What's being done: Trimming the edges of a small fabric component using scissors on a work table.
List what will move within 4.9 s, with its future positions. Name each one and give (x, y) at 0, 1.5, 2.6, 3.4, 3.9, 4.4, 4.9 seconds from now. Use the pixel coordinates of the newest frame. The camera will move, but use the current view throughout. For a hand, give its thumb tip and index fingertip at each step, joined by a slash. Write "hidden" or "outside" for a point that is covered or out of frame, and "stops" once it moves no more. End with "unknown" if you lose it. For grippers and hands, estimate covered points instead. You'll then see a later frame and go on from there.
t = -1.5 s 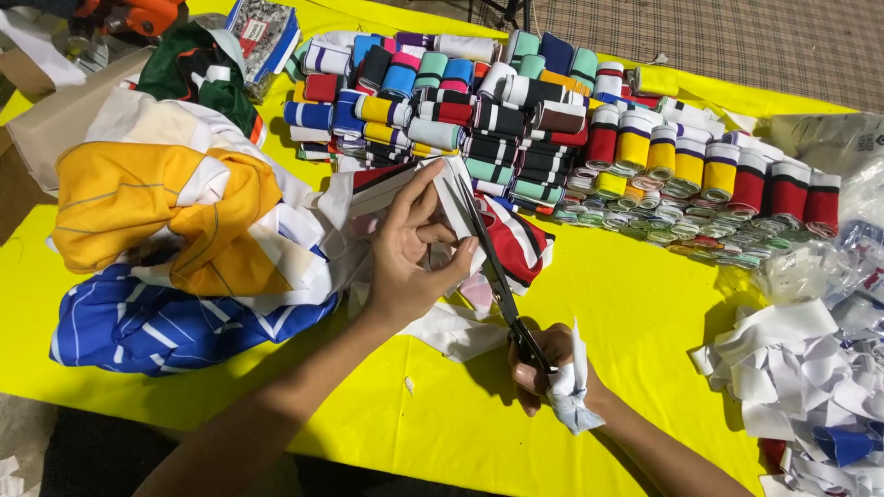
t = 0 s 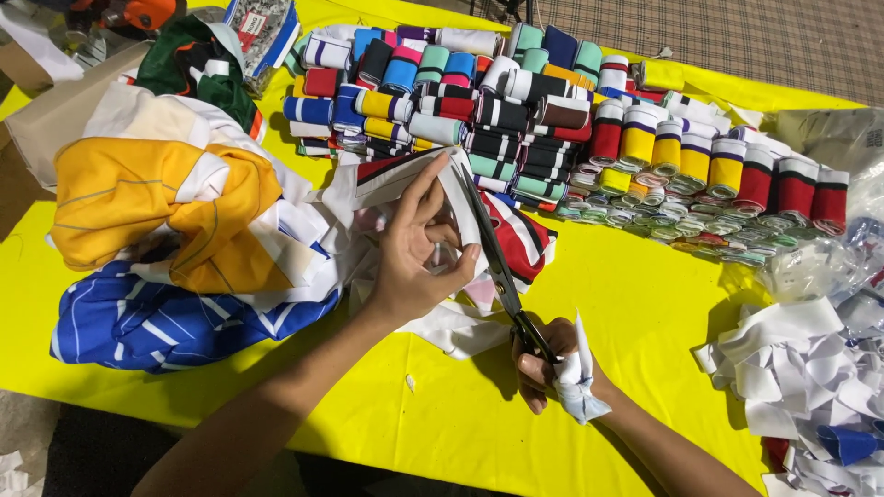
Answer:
left hand: (478, 253)/(443, 163) (473, 242)/(438, 158) (479, 248)/(446, 160) (460, 229)/(425, 143) (477, 251)/(455, 158) stops

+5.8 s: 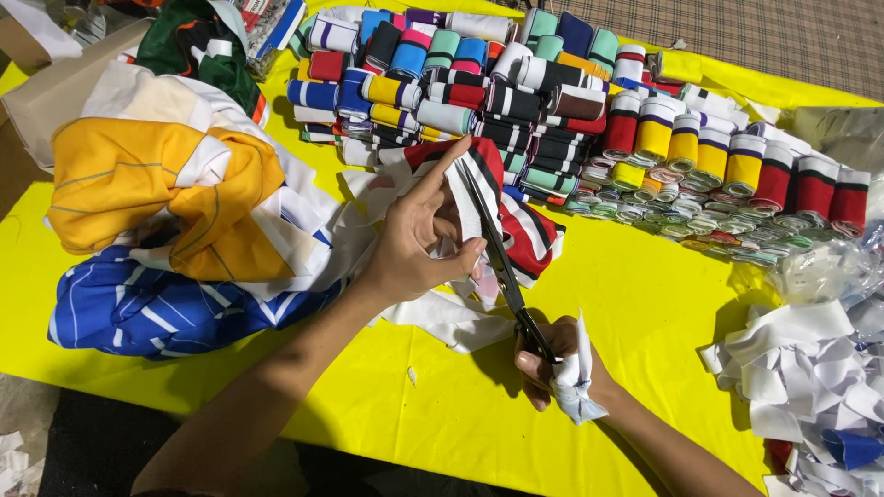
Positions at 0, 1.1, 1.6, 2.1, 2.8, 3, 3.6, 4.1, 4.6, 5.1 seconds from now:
left hand: (487, 246)/(466, 142) (472, 234)/(468, 146) (467, 236)/(467, 138) (467, 241)/(466, 138) (466, 237)/(463, 137) (465, 209)/(450, 146) (471, 218)/(461, 149) (470, 222)/(461, 146) stops
right hand: (511, 353)/(535, 376) (525, 368)/(530, 377) (524, 370)/(541, 378) (521, 375)/(536, 385) (524, 370)/(539, 384) (526, 355)/(542, 377) (523, 369)/(528, 381) stops

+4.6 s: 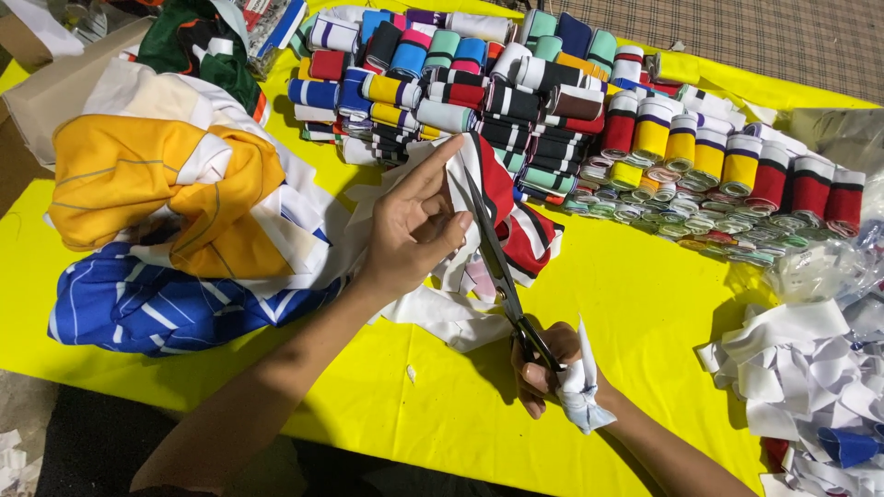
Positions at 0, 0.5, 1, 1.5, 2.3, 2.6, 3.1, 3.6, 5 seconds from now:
left hand: (470, 218)/(460, 144) (472, 223)/(452, 139) (483, 231)/(464, 147) (487, 239)/(466, 150) (494, 252)/(467, 153) (493, 252)/(468, 151) (496, 257)/(471, 150) (465, 199)/(462, 146) (480, 234)/(461, 138)

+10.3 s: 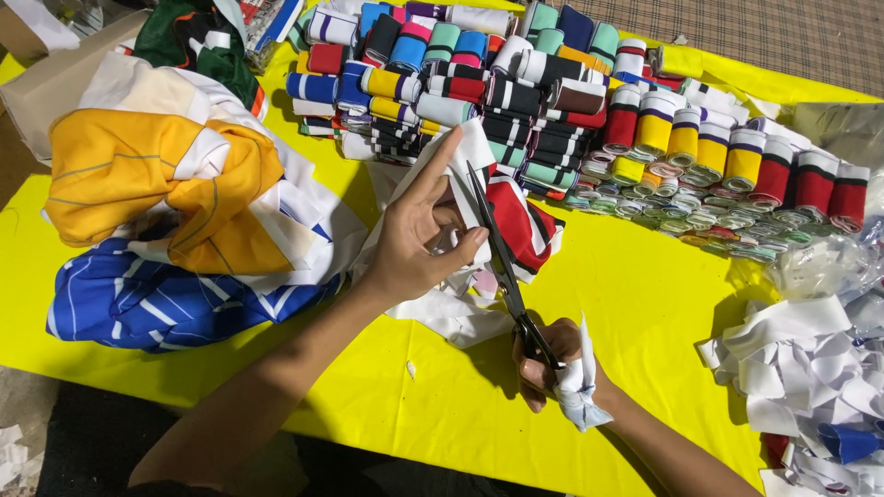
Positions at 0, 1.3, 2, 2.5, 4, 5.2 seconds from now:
left hand: (485, 234)/(455, 132) (492, 241)/(462, 141) (494, 247)/(461, 144) (500, 255)/(462, 144) (432, 168)/(433, 143) (444, 183)/(442, 146)

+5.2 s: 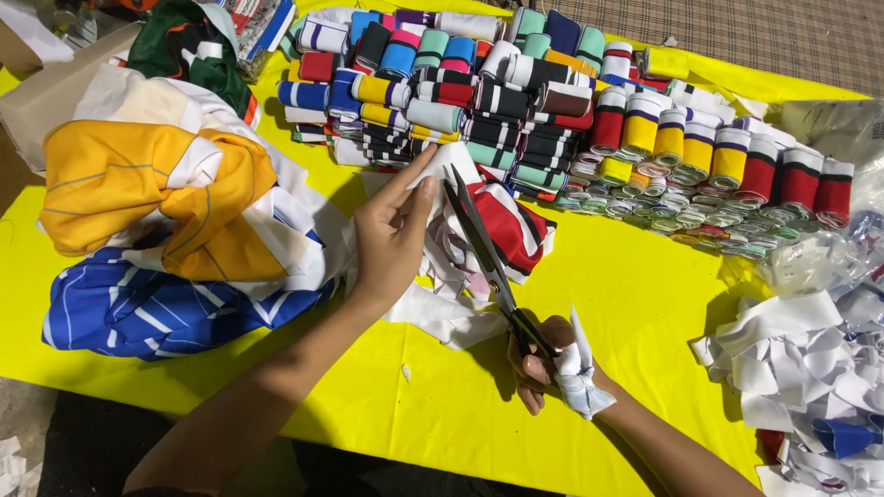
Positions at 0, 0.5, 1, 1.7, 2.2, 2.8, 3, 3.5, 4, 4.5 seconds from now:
black scissors with cloth-wrapped handle: (507, 298) (505, 300) (509, 294) (507, 298) (506, 298) (506, 300) (515, 289) (527, 242) (556, 217) (579, 205)
red, black and white striped fabric: (486, 221) (486, 223) (494, 222) (491, 225) (489, 225) (468, 212) (480, 228) (465, 241) stops
left hand: (435, 188)/(432, 152) (444, 195)/(425, 156) (443, 185)/(427, 127) (458, 206)/(449, 189) (445, 195)/(452, 180) (396, 158)/(381, 123) (440, 229)/(440, 188) (469, 316)/(461, 287) (476, 304)/(434, 268) (493, 274)/(497, 255)
right hand: (518, 364)/(531, 375) (519, 365)/(522, 375) (524, 364)/(525, 372) (520, 365)/(517, 369) (516, 368)/(510, 369) (521, 374)/(519, 385) (519, 357)/(500, 358) (497, 319)/(486, 299) (509, 301)/(523, 297) (519, 286)/(532, 288)

